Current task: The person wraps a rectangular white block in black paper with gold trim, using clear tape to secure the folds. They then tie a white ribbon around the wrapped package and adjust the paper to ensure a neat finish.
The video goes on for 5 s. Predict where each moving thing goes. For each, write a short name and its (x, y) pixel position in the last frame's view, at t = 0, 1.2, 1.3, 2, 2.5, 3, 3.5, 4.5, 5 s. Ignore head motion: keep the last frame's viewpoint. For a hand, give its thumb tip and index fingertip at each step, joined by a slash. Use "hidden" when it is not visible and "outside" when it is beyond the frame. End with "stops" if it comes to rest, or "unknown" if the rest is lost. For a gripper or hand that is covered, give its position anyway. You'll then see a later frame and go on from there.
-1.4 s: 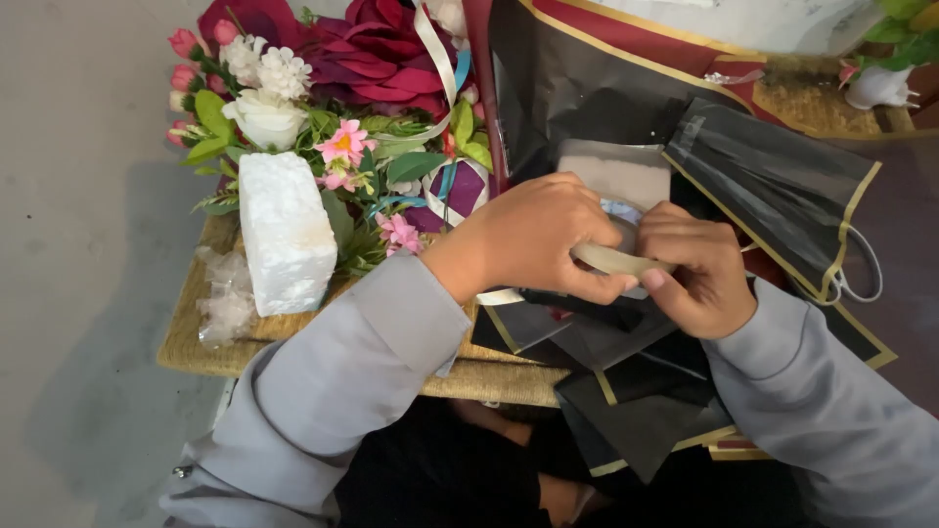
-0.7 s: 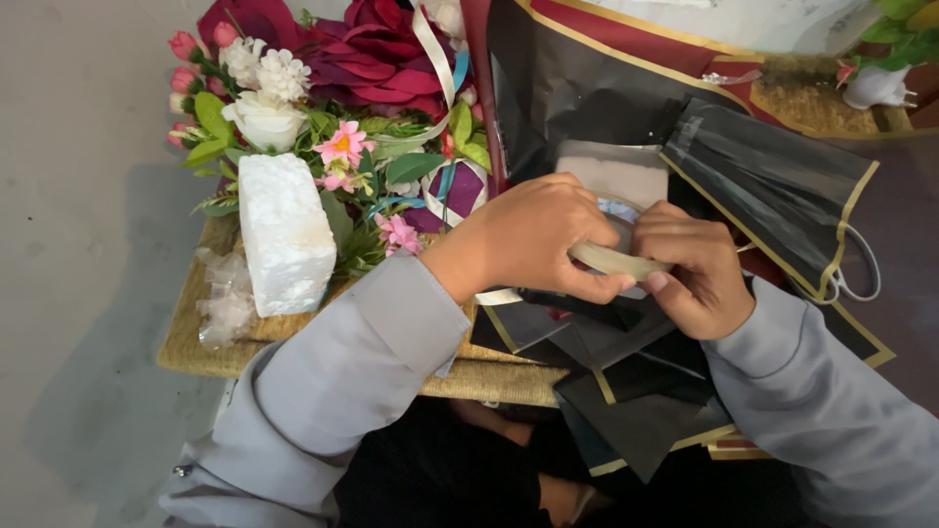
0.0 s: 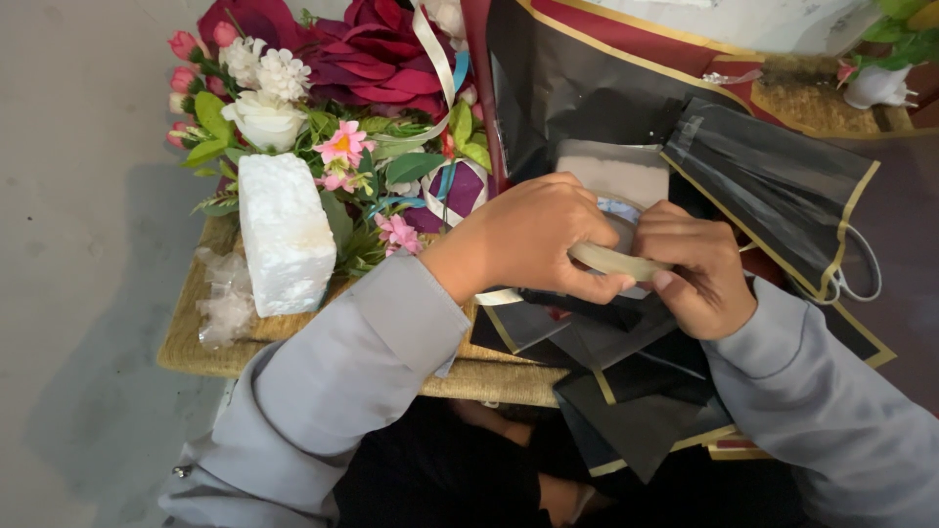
right hand: (652, 270)/(646, 295) (657, 266)/(647, 295) (667, 256)/(644, 292) (643, 273)/(644, 291) (640, 276)/(640, 292) (633, 275)/(636, 289) (644, 275)/(638, 287) (648, 272)/(645, 292) (650, 270)/(644, 291)

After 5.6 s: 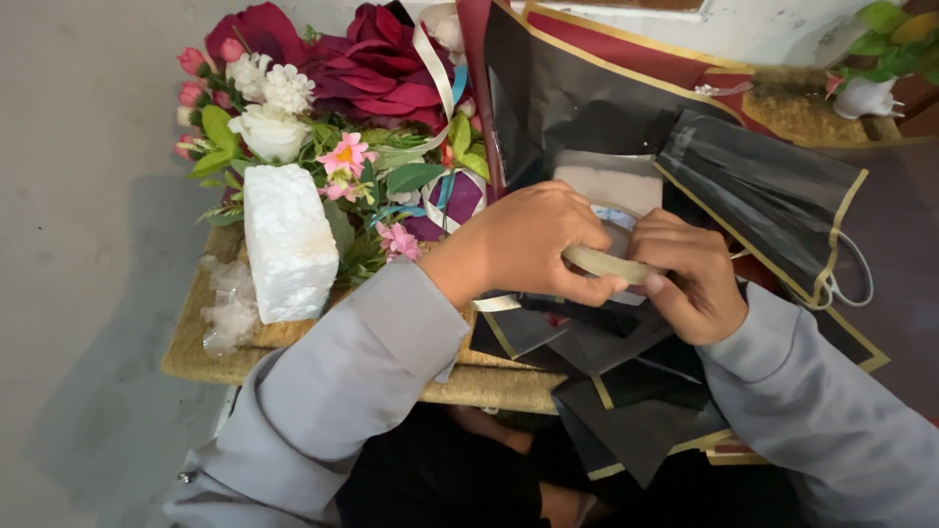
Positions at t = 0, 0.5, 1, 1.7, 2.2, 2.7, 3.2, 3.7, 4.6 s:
right hand: (646, 274)/(636, 299) (641, 266)/(635, 282) (657, 267)/(638, 278) (636, 265)/(636, 271) (628, 263)/(622, 261) (626, 264)/(607, 261) (629, 267)/(610, 267) (627, 258)/(603, 253) (626, 263)/(606, 257)

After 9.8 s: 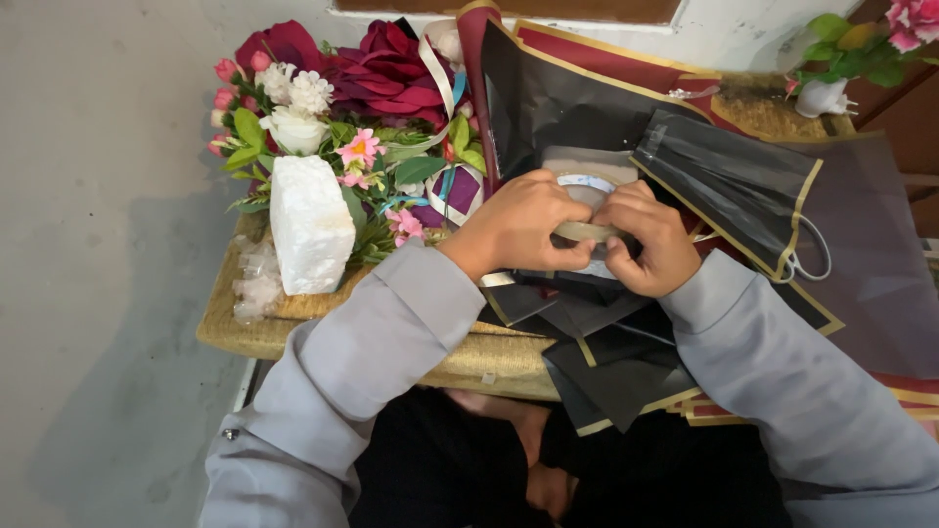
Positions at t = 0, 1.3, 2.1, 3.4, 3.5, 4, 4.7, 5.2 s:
clear tape roll: (585, 211) (582, 210) (580, 209) (572, 166) stops
left hand: (595, 252)/(571, 238) (592, 252)/(562, 239) (594, 249)/(571, 237) (593, 207)/(581, 192) (592, 205)/(580, 189) (586, 203)/(573, 188) (581, 195)/(572, 179) (587, 195)/(570, 184)
right hand: (604, 235)/(591, 227) (606, 230)/(587, 225) (608, 225)/(588, 230) (608, 186)/(624, 192) (611, 184)/(625, 191) (598, 190)/(643, 169) (603, 181)/(608, 174) (618, 173)/(620, 179)

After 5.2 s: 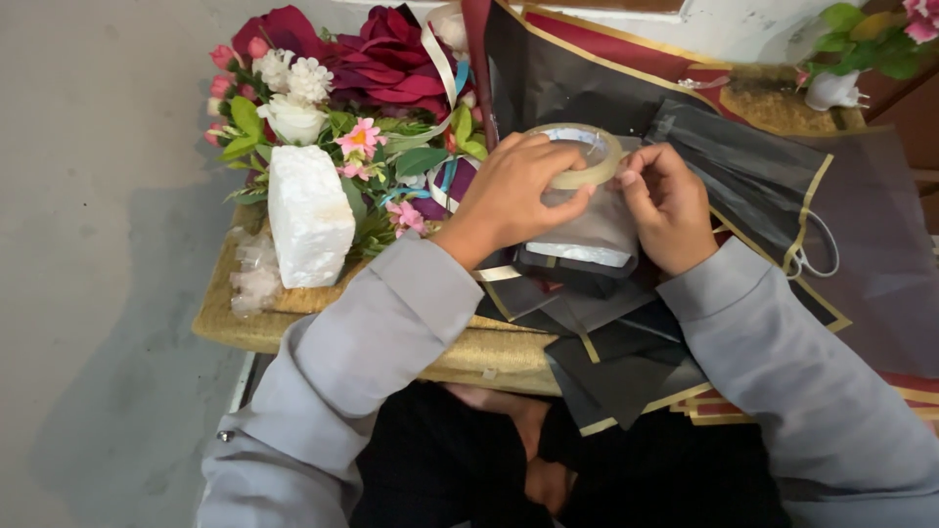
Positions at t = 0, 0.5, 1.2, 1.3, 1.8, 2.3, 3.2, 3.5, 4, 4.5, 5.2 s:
clear tape roll: (574, 155) (573, 157) (578, 155) (584, 152) (584, 140) (582, 148) (557, 188) (592, 162) hidden hidden (594, 166)
paper-wrapped white block: (587, 210) (588, 208) (590, 209) (588, 209) (586, 204) (590, 208) (598, 219) (599, 217) (587, 209) (598, 216) (595, 230)
pleated black paper with gold trim: (747, 172) (747, 172) (747, 172) (747, 172) (747, 172) (747, 172) (767, 162) (764, 162) (738, 155) (738, 171) (745, 138)
left hand: (594, 190)/(576, 179) (592, 187)/(577, 179) (588, 185)/(577, 176) (589, 184)/(580, 172) (549, 153)/(572, 136) (577, 163)/(604, 122) (618, 179)/(634, 148) (633, 175)/(641, 157) (627, 143)/(624, 148) (635, 146)/(629, 147) (632, 162)/(619, 164)
right hand: (626, 167)/(628, 173) (618, 175)/(653, 155) (628, 162)/(630, 158) (634, 158)/(635, 158) (668, 148)/(671, 154) (656, 146)/(657, 149) (654, 136)/(657, 131) (650, 138)/(656, 130) (689, 122)/(688, 117) (806, 148)/(799, 149) (754, 233)/(786, 227)

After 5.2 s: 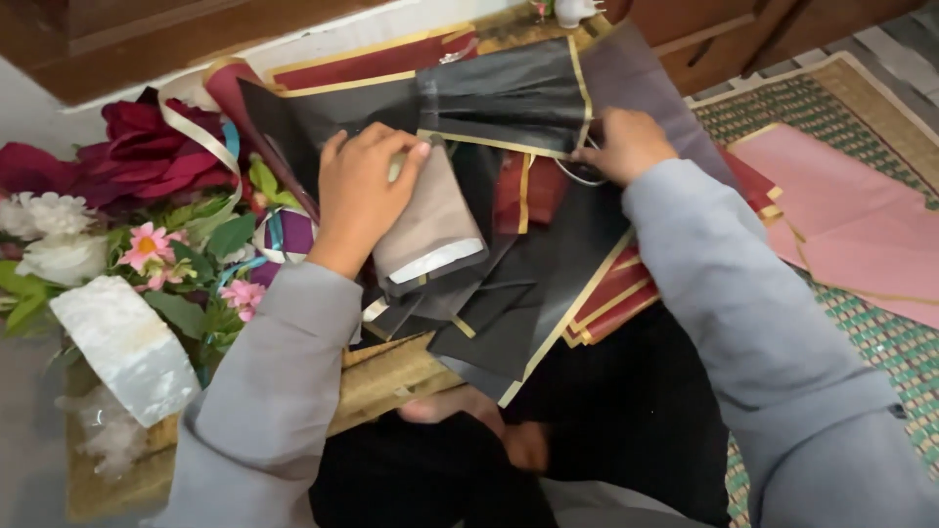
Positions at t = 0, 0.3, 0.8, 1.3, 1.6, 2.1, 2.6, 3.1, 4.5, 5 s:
clear tape roll: (399, 164) (385, 157) (359, 144) (334, 157) (307, 162) (294, 166) (288, 166) (291, 156) (357, 190) (357, 190)
silver scissors: (582, 166) (584, 160) (663, 25) (412, 147) (327, 164) (333, 138) (360, 128) (567, 77) (565, 18) (565, 18)
left hand: (427, 147)/(421, 152) (421, 144)/(419, 152) (364, 101)/(379, 103) (328, 89)/(332, 79) (300, 89)/(310, 84) (283, 83)/(300, 84) (277, 84)/(302, 80) (336, 111)/(322, 110) (543, 153)/(552, 115) (552, 173)/(573, 132)
right hand: (573, 154)/(595, 136) (587, 140)/(612, 124) (731, 55)/(719, 40) (512, 142)/(524, 117) (452, 160)/(471, 131) (447, 139)/(461, 112) (466, 128)/(466, 101) (609, 97)/(632, 79) (548, 123)/(542, 129) (580, 146)/(564, 163)

